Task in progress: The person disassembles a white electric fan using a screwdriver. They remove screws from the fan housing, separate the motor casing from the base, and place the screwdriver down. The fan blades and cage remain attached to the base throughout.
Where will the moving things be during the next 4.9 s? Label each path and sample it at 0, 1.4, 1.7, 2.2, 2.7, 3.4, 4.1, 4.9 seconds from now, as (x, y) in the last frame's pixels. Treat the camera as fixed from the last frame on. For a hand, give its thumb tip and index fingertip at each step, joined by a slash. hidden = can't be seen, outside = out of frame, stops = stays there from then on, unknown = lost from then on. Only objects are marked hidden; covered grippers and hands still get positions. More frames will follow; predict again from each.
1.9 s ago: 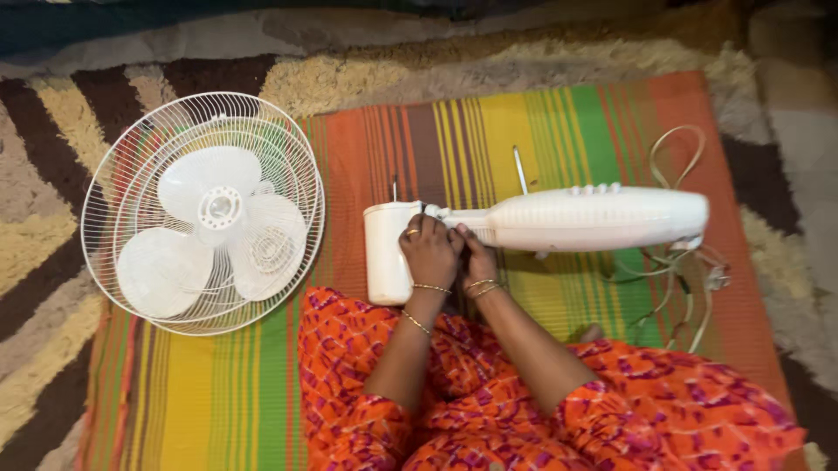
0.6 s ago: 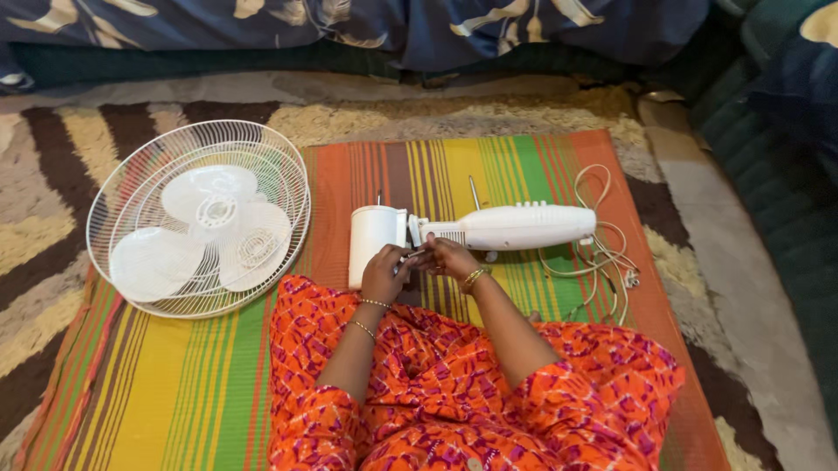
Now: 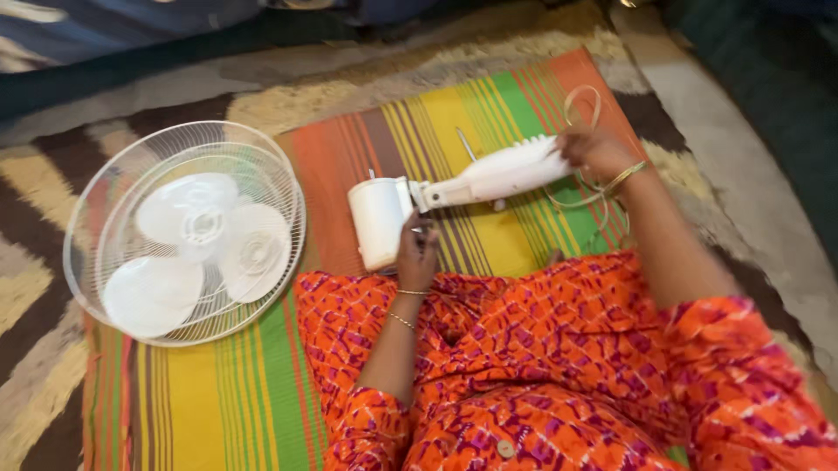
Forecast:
white fan body with motor housing and cord: (478, 183) (494, 172) (494, 173) (485, 172) (483, 173) (471, 167) (472, 172) (466, 176)
left hand: (436, 231)/(417, 209) (434, 218)/(421, 196) (386, 215)/(365, 203) (433, 234)/(414, 205) (418, 241)/(371, 201) (376, 205)/(306, 200) (376, 196)/(307, 194) (371, 195)/(307, 191)
right hand: (569, 152)/(563, 150) (685, 181)/(689, 184) (645, 141)/(650, 137) (509, 178)/(517, 179) (536, 157)/(539, 152) (528, 149)/(542, 138) (539, 151)/(526, 153) (519, 162)/(511, 163)

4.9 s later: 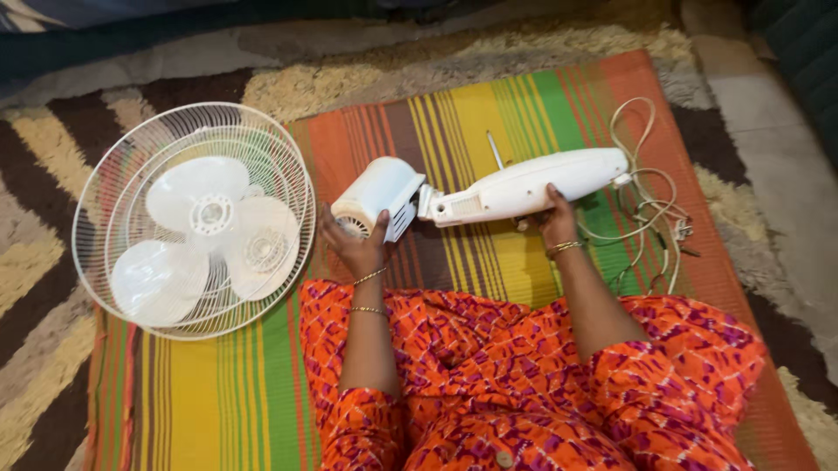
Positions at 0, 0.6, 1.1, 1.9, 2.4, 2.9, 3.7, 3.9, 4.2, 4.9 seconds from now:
white fan body with motor housing and cord: (492, 196) (488, 201) (466, 234) (458, 246) (454, 240) (454, 235) (453, 152) (453, 152) (451, 149) (442, 156)
red-handled screwdriver: (500, 164) (500, 164) (500, 164) (500, 164) (523, 198) (518, 198) (525, 184) (524, 184) (550, 177) (546, 191)
left hand: (388, 214)/(323, 204) (381, 216)/(323, 206) (365, 239)/(297, 225) (348, 235)/(288, 233) (334, 228)/(317, 224) (360, 248)/(339, 233) (418, 235)/(392, 221) (420, 237)/(406, 214) (432, 206)/(431, 177) (431, 186)/(416, 160)
right hand: (551, 186)/(543, 185) (546, 198)/(549, 186) (529, 209)/(525, 200) (522, 226)/(521, 223) (521, 230)/(526, 221) (527, 236)/(543, 218) (524, 226)/(551, 205) (533, 224)/(545, 213) (570, 190)/(585, 190) (596, 175)/(600, 168)

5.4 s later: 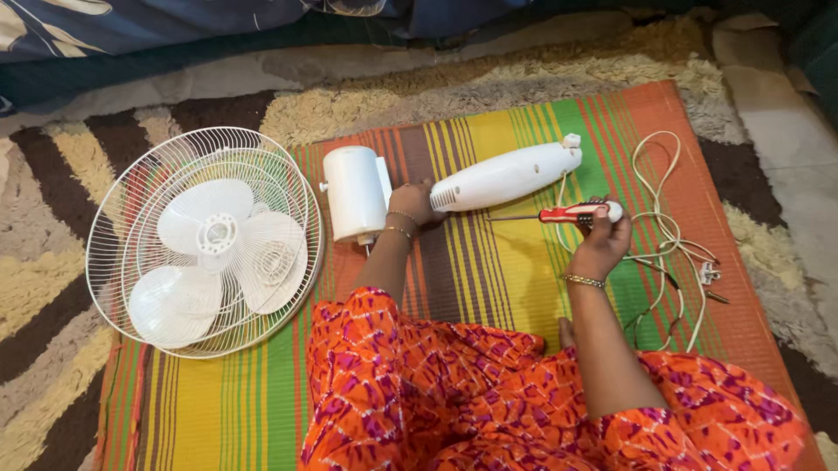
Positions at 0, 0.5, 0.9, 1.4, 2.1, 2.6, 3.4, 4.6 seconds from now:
white fan body with motor housing and cord: (461, 191) (475, 210) (480, 229) (483, 230) (487, 234) stops
red-handled screwdriver: (558, 215) (565, 207) (540, 218) (521, 229) (522, 234) (490, 241) hidden hidden
left hand: (443, 217)/(428, 194) (451, 236)/(439, 207) (450, 237)/(451, 223) (452, 239)/(453, 226) (450, 241)/(454, 229) (448, 239)/(451, 232) (455, 239)/(452, 234) (458, 239)/(462, 230)
right hand: (603, 207)/(609, 200) (605, 208)/(621, 186) (568, 222)/(584, 193) (527, 235)/(538, 211) (538, 234)/(551, 211) (497, 251)/(508, 228) (437, 199)/(470, 183) (446, 231)/(491, 206)

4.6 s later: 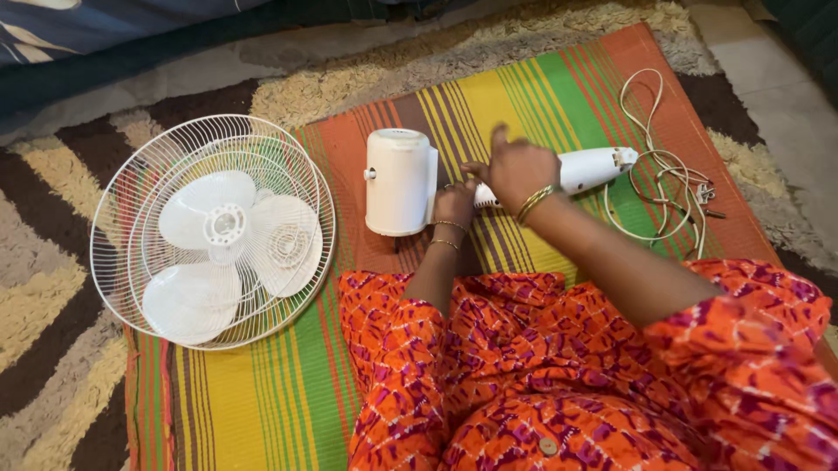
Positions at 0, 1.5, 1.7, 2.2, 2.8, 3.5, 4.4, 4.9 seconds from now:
white fan body with motor housing and cord: (487, 195) (503, 188) stops
left hand: (465, 198)/(468, 189) (467, 197)/(466, 189) (466, 196)/(467, 188) (472, 200)/(465, 188) (472, 202)/(469, 184) (482, 198)/(478, 184) (478, 206)/(474, 183) (473, 204)/(471, 183)
right hand: (469, 170)/(508, 141) (496, 254)/(525, 235) (514, 265)/(500, 240) (492, 256)/(506, 239) (491, 268)/(510, 243) (507, 250)/(509, 235) (482, 272)/(494, 233) (499, 282)/(481, 279)

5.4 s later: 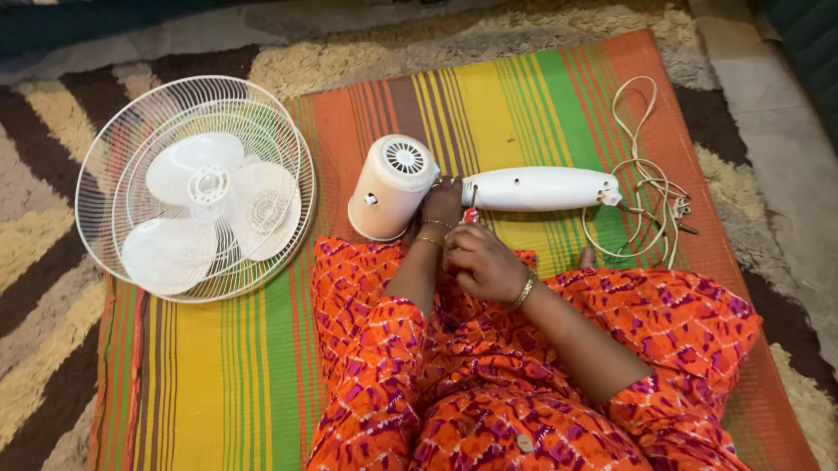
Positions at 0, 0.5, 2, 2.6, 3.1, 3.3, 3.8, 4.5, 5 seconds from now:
right hand: (460, 272)/(451, 264) (462, 258)/(449, 256) (463, 277)/(444, 269) (470, 275)/(451, 262) (469, 258)/(455, 243) (460, 259)/(456, 237) (465, 249)/(461, 234) (465, 250)/(469, 227) (463, 264)/(461, 260)

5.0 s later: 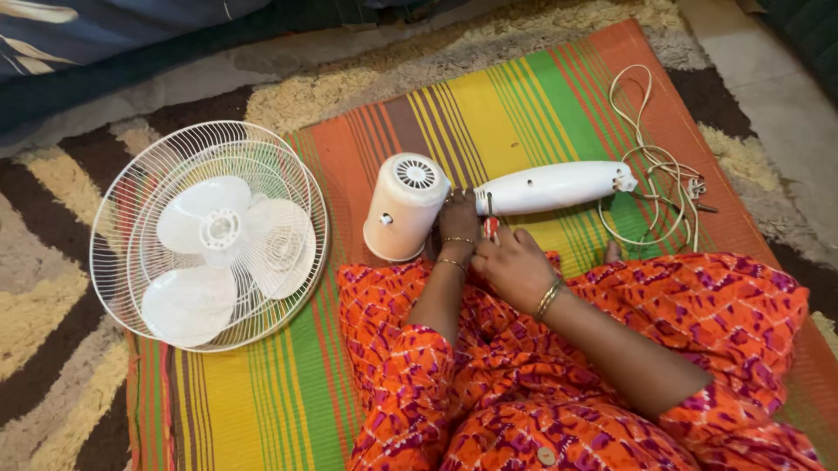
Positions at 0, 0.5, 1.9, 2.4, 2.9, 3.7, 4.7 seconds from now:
red-handled screwdriver: (491, 225) (495, 228) (583, 209) (578, 198) (542, 213) (550, 202) (550, 219)
left hand: (471, 210)/(469, 191) (476, 215)/(471, 191) (471, 215)/(470, 193) (478, 219)/(472, 191) (476, 218)/(474, 192) (478, 217)/(475, 194) (487, 215)/(483, 189)
right hand: (490, 271)/(487, 268) (497, 277)/(492, 264) (610, 238)/(594, 241) (599, 215)/(585, 225) (518, 213)/(539, 198) (555, 244)/(552, 221) (553, 266)/(535, 252)

